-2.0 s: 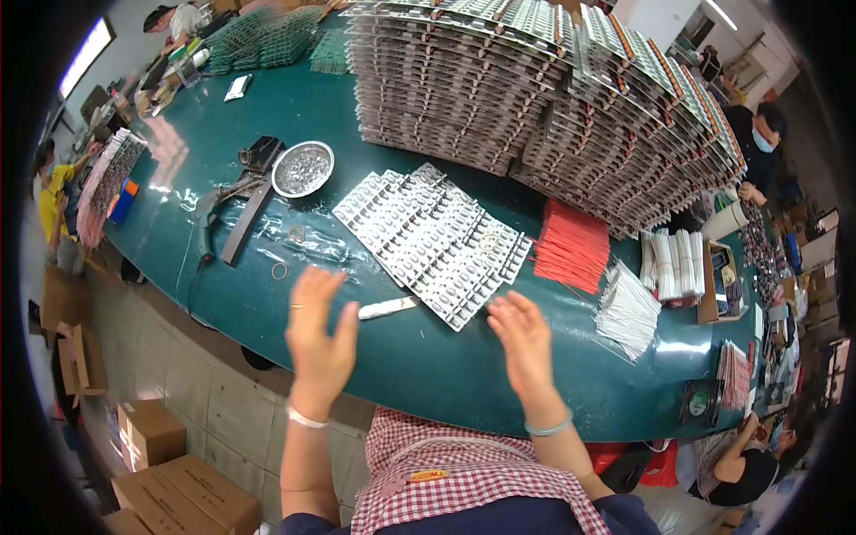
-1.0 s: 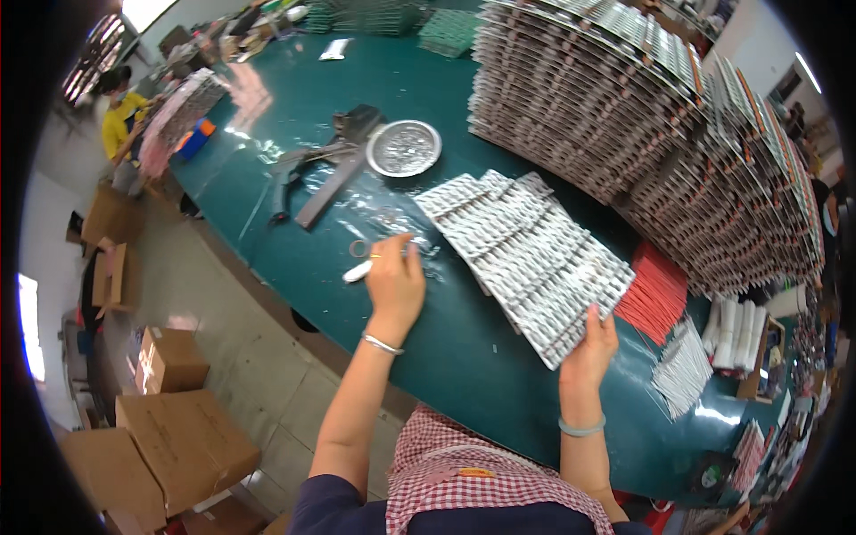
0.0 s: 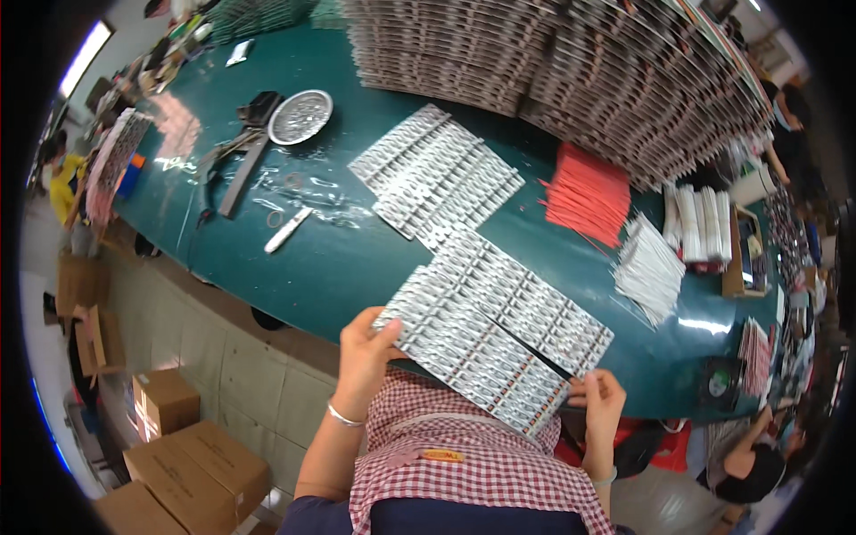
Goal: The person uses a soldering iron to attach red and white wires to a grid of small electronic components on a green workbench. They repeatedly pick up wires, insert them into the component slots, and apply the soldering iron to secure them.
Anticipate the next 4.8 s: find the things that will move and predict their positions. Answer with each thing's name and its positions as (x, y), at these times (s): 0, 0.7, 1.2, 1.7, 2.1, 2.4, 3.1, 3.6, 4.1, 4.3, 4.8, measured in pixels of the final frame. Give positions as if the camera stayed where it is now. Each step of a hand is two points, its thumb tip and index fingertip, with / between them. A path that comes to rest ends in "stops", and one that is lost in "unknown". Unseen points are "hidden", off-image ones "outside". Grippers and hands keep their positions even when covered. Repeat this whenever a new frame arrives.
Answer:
white circuit board panel: (468, 354) (468, 356) (474, 356) (457, 333) (447, 329) (442, 318) (435, 317) stops
white circuit board panel: (524, 297) (517, 292) (512, 303) (494, 266) (489, 263) (484, 259) (479, 256) stops
small pile of overlapping white circuit panels: (436, 177) (436, 177) (405, 160) (387, 150) (387, 150) (387, 150) (387, 150) (387, 150) (387, 150) (387, 150) (381, 144)
left hand: (396, 320)/(400, 309) (423, 250)/(411, 214) (448, 179)/(448, 150) (413, 257)/(411, 222) (413, 324)/(422, 290) (395, 309)/(408, 279) (387, 303)/(402, 272) (389, 298)/(403, 271) (393, 295)/(403, 267) (392, 210)/(386, 173) (375, 195)/(383, 166)
right hand: (588, 374)/(583, 373) (508, 383)/(529, 336) (507, 390)/(527, 349) (489, 356)/(508, 309) (506, 346)/(516, 309) (498, 348)/(511, 309) (488, 346)/(501, 300) (490, 343)/(502, 301) (491, 341)/(504, 301) (491, 341)/(504, 302) (487, 331)/(497, 293)

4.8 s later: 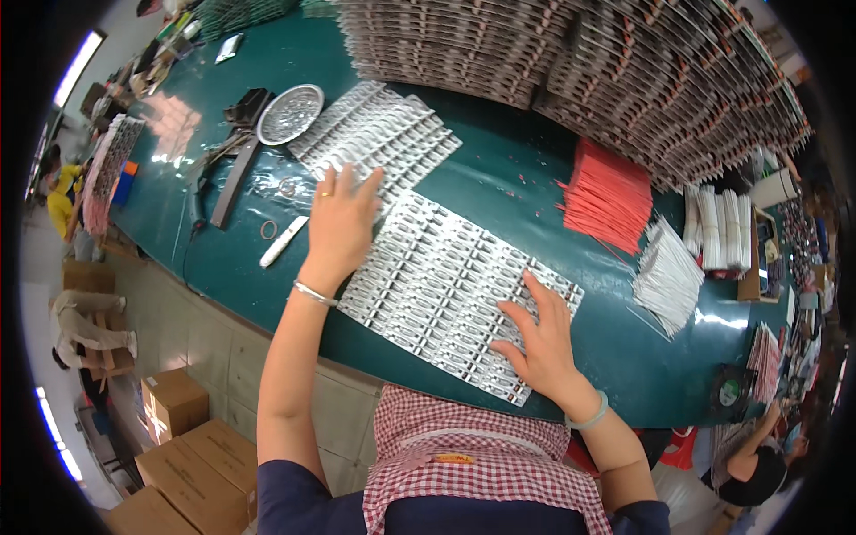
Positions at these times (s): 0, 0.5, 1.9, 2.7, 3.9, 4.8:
dark flat metal bar: (234, 181) (234, 181) (234, 181) (240, 156) (380, 228) (376, 229)
left hand: (372, 201)/(379, 169) (369, 201)/(372, 172) (388, 198)/(372, 163) (236, 171)/(226, 161) (365, 264)/(346, 244) (350, 275)/(333, 252)
right hand: (493, 344)/(504, 306) (485, 351)/(497, 313) (498, 357)/(511, 317) (499, 355)/(512, 318) (489, 347)/(502, 310) (513, 375)/(522, 321)

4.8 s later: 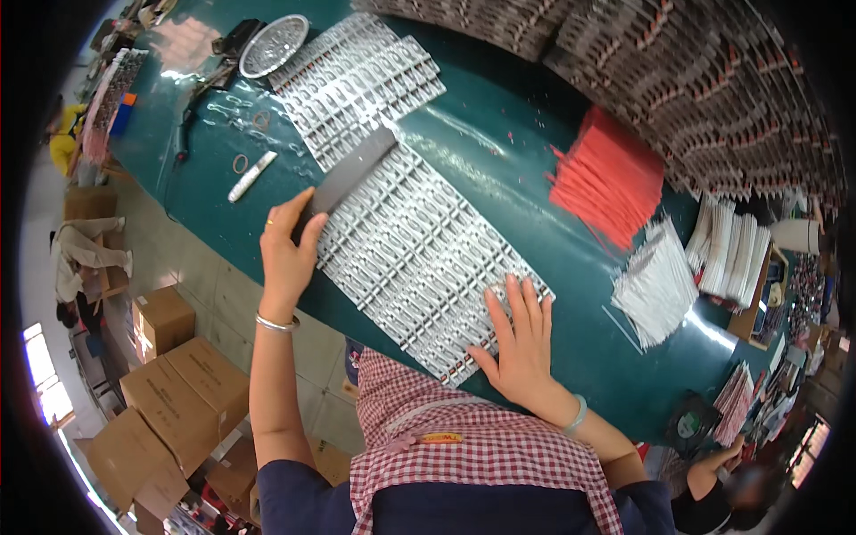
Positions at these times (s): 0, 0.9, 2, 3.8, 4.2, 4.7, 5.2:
dark green soldering gun: (187, 108) (187, 108) (204, 93) hidden (250, 434) (363, 430) (424, 401)
small bunch of red wires: hidden hidden hidden hidden (609, 149) (672, 265) (624, 324)
yellowish rubber bands: hidden (495, 280) (541, 449) hidden hidden hidden hidden
left hand: (321, 216)/(308, 191) (195, 124)/(185, 141) (206, 110)/(197, 120) unknown
right hand: (470, 347)/(489, 294) (509, 278)/(515, 274) (544, 449)/(543, 447) (587, 155)/(586, 149) (593, 150)/(592, 141) (594, 273)/(594, 270) (572, 309)/(572, 299)

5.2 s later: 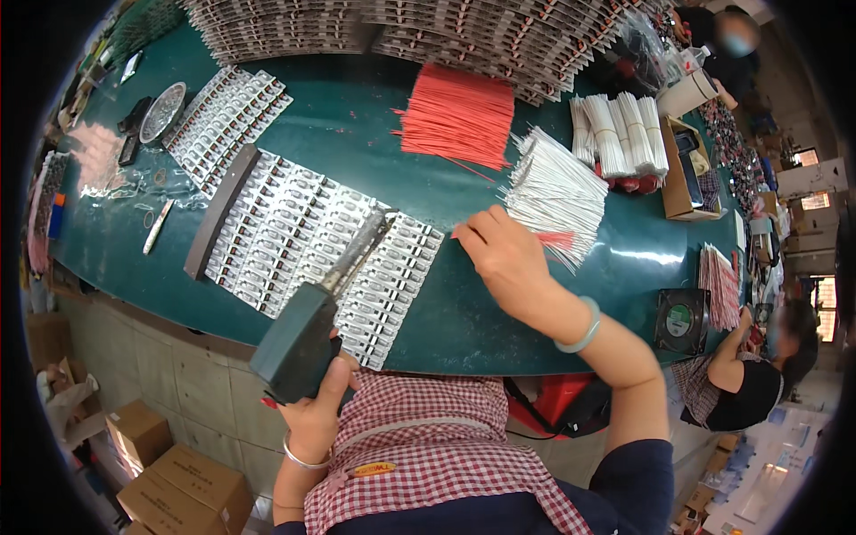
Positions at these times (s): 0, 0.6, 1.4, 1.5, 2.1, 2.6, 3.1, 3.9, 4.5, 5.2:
dark green soldering gun: (297, 342) (369, 332) (370, 333) (370, 333) (374, 332) (354, 340) (358, 349) (357, 352) (351, 362) (361, 357)
small bunch of red wires: (532, 238) (511, 257) (511, 257) (510, 256) (512, 257) (510, 258) (507, 264) (507, 266) (502, 282) (504, 280)
left hand: (342, 359)/(325, 327) (396, 345)/(385, 335) (395, 347)/(384, 338) (395, 347)/(384, 338) (396, 347)/(385, 338) (386, 353)/(377, 345) (386, 360)/(374, 348) (383, 364)/(372, 350) (376, 375)/(364, 358) (384, 368)/(374, 355)
right hand: (471, 249)/(465, 237) (463, 260)/(453, 238) (458, 262)/(453, 242) (458, 262)/(453, 242) (458, 261)/(451, 240) (457, 262)/(451, 242) (454, 267)/(449, 248) (453, 271)/(448, 248) (452, 278)/(444, 262) (450, 282)/(442, 260)

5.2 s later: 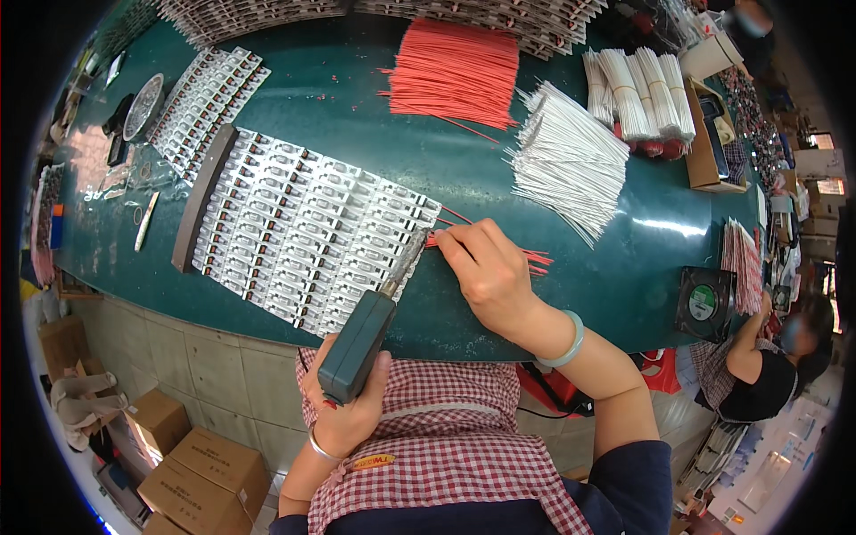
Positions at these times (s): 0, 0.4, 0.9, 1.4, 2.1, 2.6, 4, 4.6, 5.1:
dark green soldering gun: (357, 345) (351, 354) (341, 359) (350, 359) (343, 359) (308, 326) (334, 366) (347, 361) (322, 363)
small bunch of red wires: (515, 255) (515, 256) (513, 250) (511, 268) (510, 270) (485, 259) (502, 277) (501, 275) (494, 274)
left hand: (382, 355)/(371, 342) (379, 365)/(367, 350) (371, 369)/(357, 354) (373, 368)/(362, 355) (368, 369)/(357, 355) (346, 343)/(331, 341) (362, 376)/(350, 365) (368, 372)/(357, 361) (342, 369)/(329, 355)
right hand: (455, 258)/(445, 233) (455, 258)/(445, 234) (455, 259)/(445, 235) (452, 266)/(442, 243) (445, 265)/(436, 242) (419, 261)/(418, 244) (440, 274)/(429, 261) (439, 274)/(429, 260) (427, 281)/(422, 266)

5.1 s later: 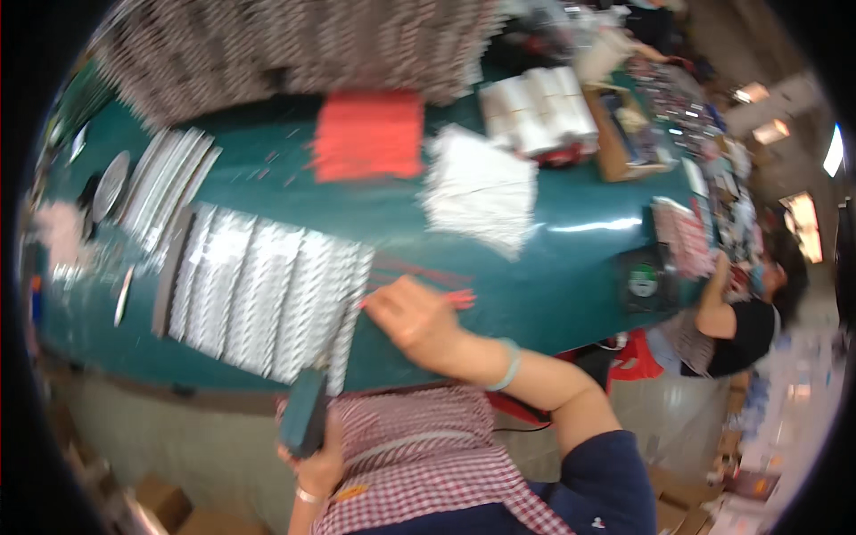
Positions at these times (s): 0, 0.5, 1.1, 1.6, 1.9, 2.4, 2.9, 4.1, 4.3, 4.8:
dark green soldering gun: (305, 411) (293, 400) (183, 392) (72, 415) (56, 324) (81, 218) (76, 220) (94, 211) (73, 223) (77, 238)
left hand: (325, 413)/(310, 402) (324, 401)/(300, 388) (218, 384)/(199, 369) (90, 392)/(82, 382) (77, 319)/(75, 319) (91, 237)/(93, 245) (90, 229)/(91, 237) (96, 230)/(91, 222) (84, 233)/(82, 234) (88, 229)/(90, 235)
right hand: (384, 317)/(376, 304) (375, 315)/(371, 301) (373, 312)/(368, 300) (379, 312)/(371, 300) (395, 305)/(382, 296) (404, 302)/(392, 294) (402, 301)/(391, 294) (384, 311)/(372, 300) (383, 310)/(371, 298) (399, 301)/(388, 296)

